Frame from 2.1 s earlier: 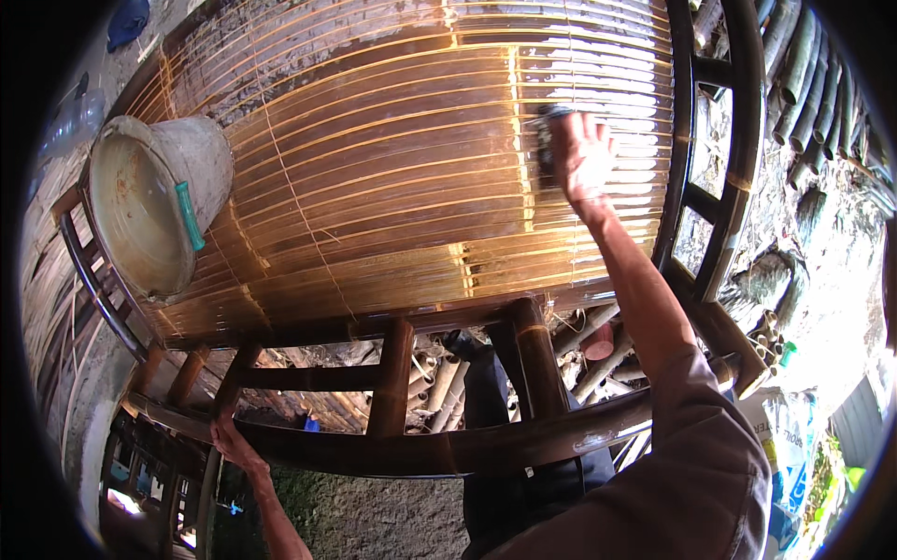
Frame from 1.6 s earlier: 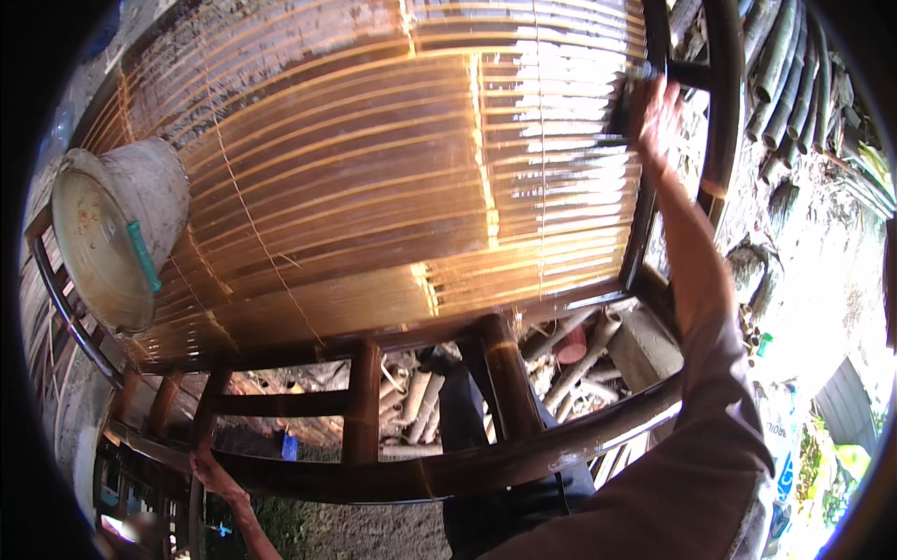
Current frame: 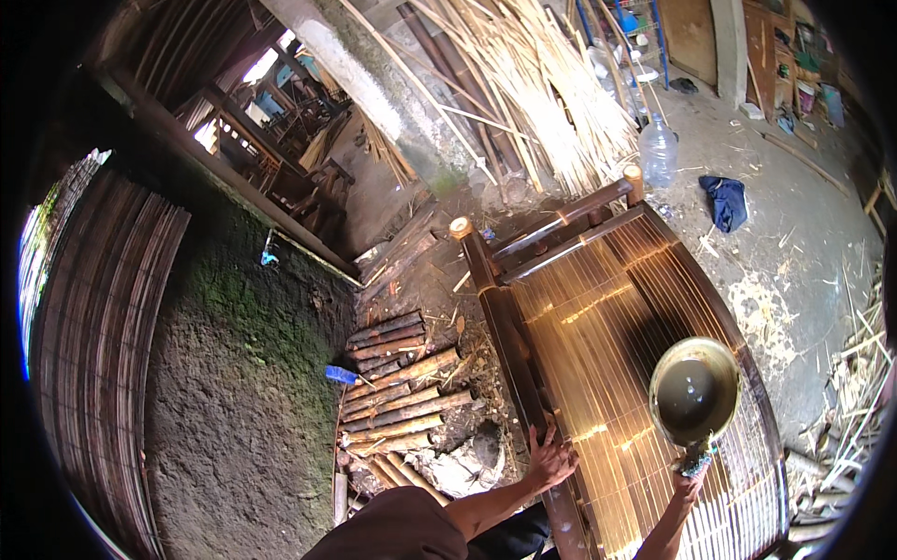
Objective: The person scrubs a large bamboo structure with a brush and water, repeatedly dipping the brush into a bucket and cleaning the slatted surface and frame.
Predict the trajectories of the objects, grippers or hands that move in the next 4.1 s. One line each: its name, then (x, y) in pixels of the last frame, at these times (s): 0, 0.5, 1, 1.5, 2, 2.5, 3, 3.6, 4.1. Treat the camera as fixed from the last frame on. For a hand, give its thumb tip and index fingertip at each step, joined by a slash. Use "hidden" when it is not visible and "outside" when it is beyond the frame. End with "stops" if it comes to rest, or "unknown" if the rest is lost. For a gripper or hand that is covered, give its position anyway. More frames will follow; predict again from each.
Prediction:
plastic bucket with green handle grip: (694, 392) (687, 397) (723, 528) hidden hidden hidden hidden hidden hidden
blue-gray scrubbing pad: (697, 459) (711, 429) outside hidden hidden hidden hidden hidden hidden
left hand: (575, 455)/(569, 443) (573, 464)/(574, 453) (526, 438)/(548, 435) (581, 431)/(573, 415) outside outside outside outside outside
right hand: (688, 456)/(695, 447) (711, 435)/(711, 425) outside unknown

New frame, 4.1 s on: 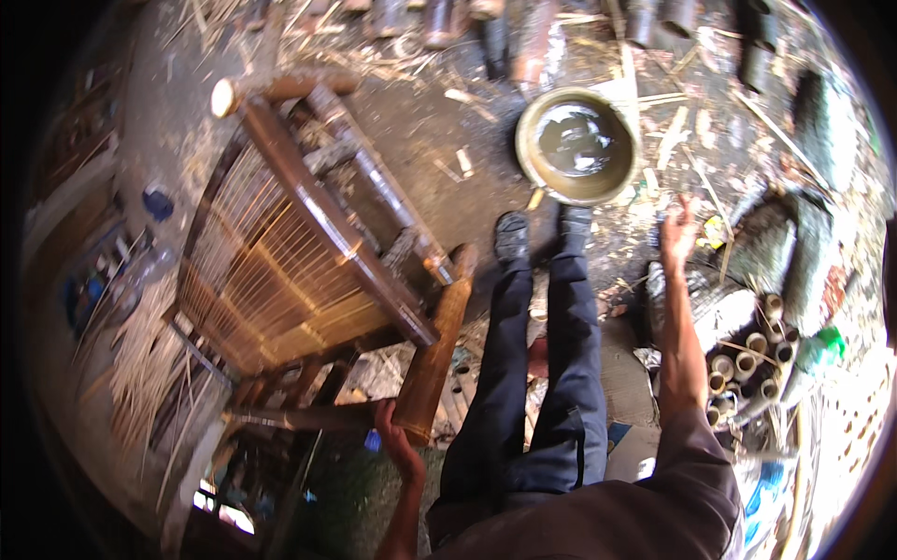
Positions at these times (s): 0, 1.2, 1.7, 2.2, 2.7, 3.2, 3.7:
blue-gray scrubbing pad: hidden (311, 189) (256, 106) (265, 86) (384, 289) (438, 369) (476, 257)
left hand: (393, 430)/(392, 408) (399, 406)/(411, 392) (415, 399)/(406, 398) (394, 397)/(387, 385) (363, 432)/(365, 404) (355, 448)/(352, 413) (369, 458)/(356, 432)
right hand: (669, 208)/(669, 202) (310, 192)/(306, 183) (254, 109)/(253, 96) (248, 87)/(253, 73) (386, 292)/(386, 281) (435, 377)/(427, 371) (474, 250)/(474, 253)

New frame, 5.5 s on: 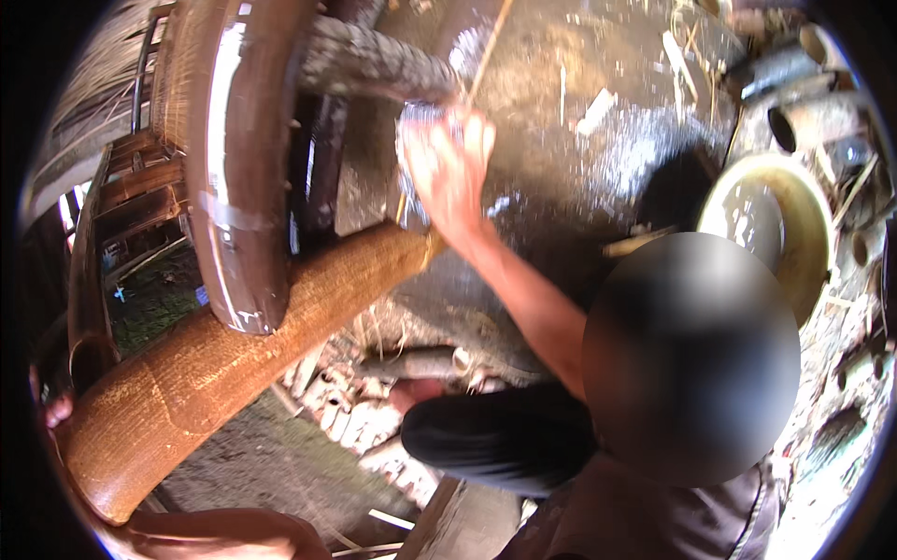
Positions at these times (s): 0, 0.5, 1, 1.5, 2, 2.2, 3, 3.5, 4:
blue-gray scrubbing pad: (418, 140) (436, 107) (377, 200) (390, 108) (338, 118) (349, 77) (424, 102) outside (375, 121)
right hand: (413, 147)/(418, 133) (444, 161)/(435, 137) (371, 211)/(375, 205) (398, 59)/(411, 61) (346, 43)/(350, 45) (366, 46)/(366, 45) (433, 81)/(431, 68) outside (357, 150)/(357, 150)

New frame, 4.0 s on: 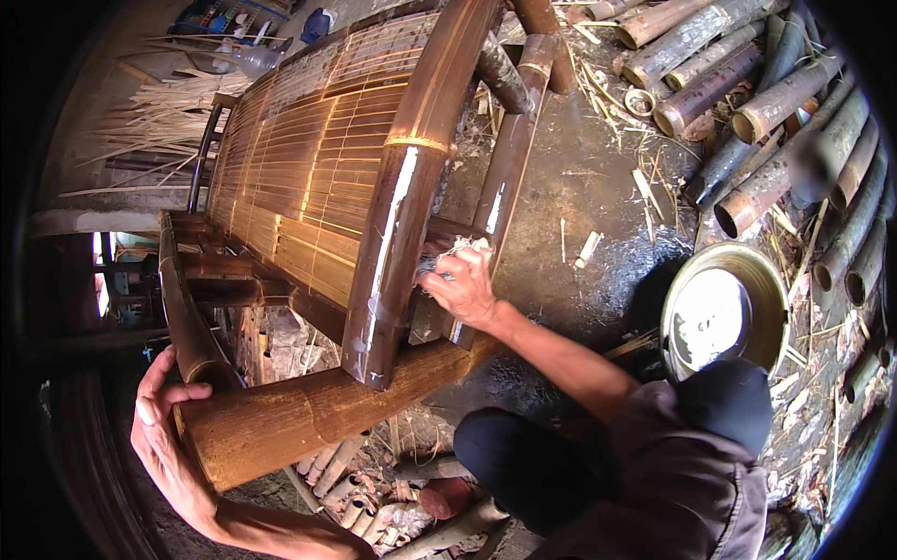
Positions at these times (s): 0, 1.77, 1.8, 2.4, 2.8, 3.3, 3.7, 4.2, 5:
blue-gray scrubbing pad: (437, 263) (443, 158) (423, 184) (448, 185) (448, 188) (409, 290) (430, 308) (412, 322) (429, 275)
left hand: (136, 403)/(163, 353) (152, 414)/(166, 372) (146, 416)/(157, 375) (137, 405)/(161, 367) (149, 381)/(174, 348) (148, 383)/(169, 350) (147, 372)/(174, 350) (141, 373)/(166, 348) (156, 366)/(177, 345)
right hand: (425, 282)/(426, 282) (421, 174)/(440, 152) (407, 200)/(426, 172) (426, 204)/(433, 202) (435, 207)/(442, 191) (398, 297)/(410, 265) (421, 290)/(429, 294) (416, 332)/(420, 308) (414, 277)/(423, 264)

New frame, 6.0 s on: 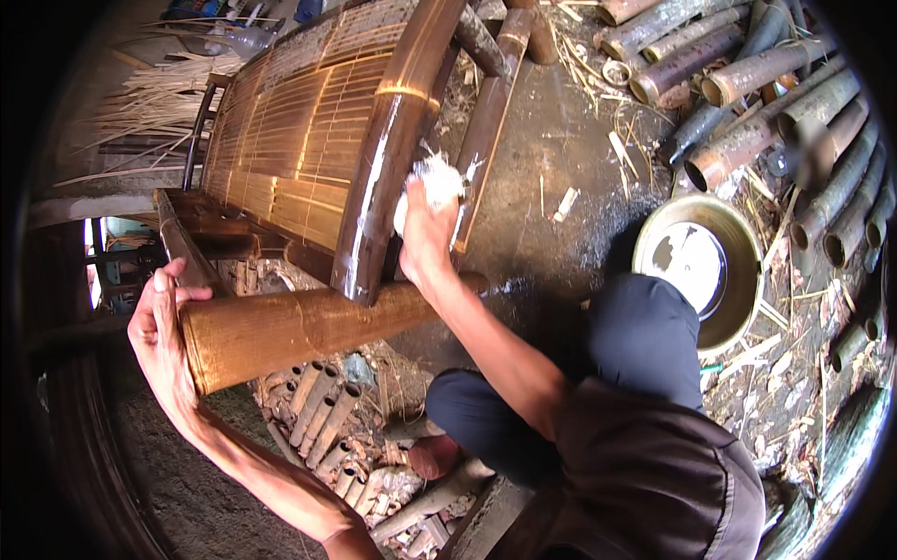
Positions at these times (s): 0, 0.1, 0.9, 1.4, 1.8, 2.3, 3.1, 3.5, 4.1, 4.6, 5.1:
blue-gray scrubbing pad: (435, 185) (442, 194) (380, 272) (442, 19) outside (502, 31) (520, 56) (504, 62) (539, 24) (521, 23) (548, 87)
left hand: (159, 269)/(184, 262) (169, 254)/(190, 249) (178, 259)/(198, 248) (177, 246)/(201, 234) (220, 285)/(225, 275) (213, 284)/(219, 288) (221, 290)/(230, 288) (204, 292)/(210, 296) (197, 286)/(215, 296) (192, 299)/(210, 307) (204, 304)/(215, 304)
right hand: (419, 179)/(424, 174) (423, 187)/(435, 181) (374, 299)/(375, 277) (378, 31)/(389, 41) outside (506, 18)/(504, 29) (520, 50)/(522, 49) (507, 61)/(509, 66) (538, 20)/(545, 17) (517, 10)/(519, 17) (545, 71)/(550, 70)

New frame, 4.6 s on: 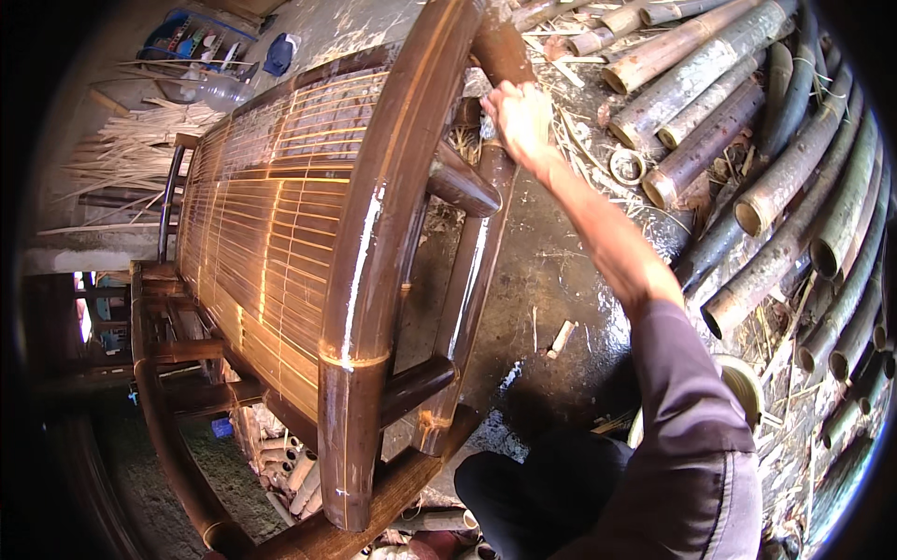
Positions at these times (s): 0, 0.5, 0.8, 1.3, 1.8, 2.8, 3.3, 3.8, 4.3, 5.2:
blue-gray scrubbing pad: (492, 122) (526, 218) (699, 397) (669, 392) (505, 190) (437, 161) (458, 132) (445, 201) (443, 163) (418, 164)
left hand: outside outside/(224, 558) outside/(201, 549) outside/(210, 547) outside outside outside outside/(217, 555) outside outside
right hand: (488, 104)/(490, 112) (524, 198)/(529, 193) (671, 381)/(670, 382) (690, 362)/(676, 349) (531, 169)/(526, 173) (431, 158)/(435, 164) (459, 161)/(465, 159) (432, 219)/(436, 212) (429, 209)/(437, 204) (451, 152)/(451, 145)

